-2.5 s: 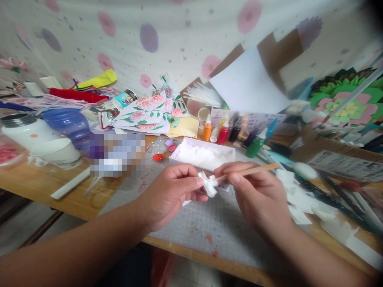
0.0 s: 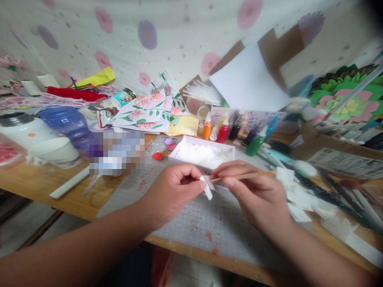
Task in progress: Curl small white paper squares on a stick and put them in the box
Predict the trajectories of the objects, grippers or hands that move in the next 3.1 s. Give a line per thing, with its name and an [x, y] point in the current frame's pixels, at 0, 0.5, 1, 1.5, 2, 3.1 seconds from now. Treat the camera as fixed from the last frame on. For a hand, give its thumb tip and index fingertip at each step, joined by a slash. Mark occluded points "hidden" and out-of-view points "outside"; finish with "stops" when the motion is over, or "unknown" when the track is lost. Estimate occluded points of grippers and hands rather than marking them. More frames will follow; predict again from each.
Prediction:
thin wooden stick: [241, 177] [255, 154] [243, 176] [253, 153] [245, 159] [231, 160]
small white paper squares: [207, 187] [203, 184] [210, 180] [205, 173] [202, 178] [198, 192]
left hand: [209, 183]/[204, 191] [205, 179]/[201, 187] [212, 179]/[207, 183] [203, 173]/[197, 181] [203, 174]/[199, 179] [107, 172]/[92, 157]
right hand: [224, 178]/[220, 182] [238, 157]/[236, 160] [223, 179]/[219, 181] [239, 154]/[236, 157] [228, 161]/[225, 165] [223, 167]/[228, 180]

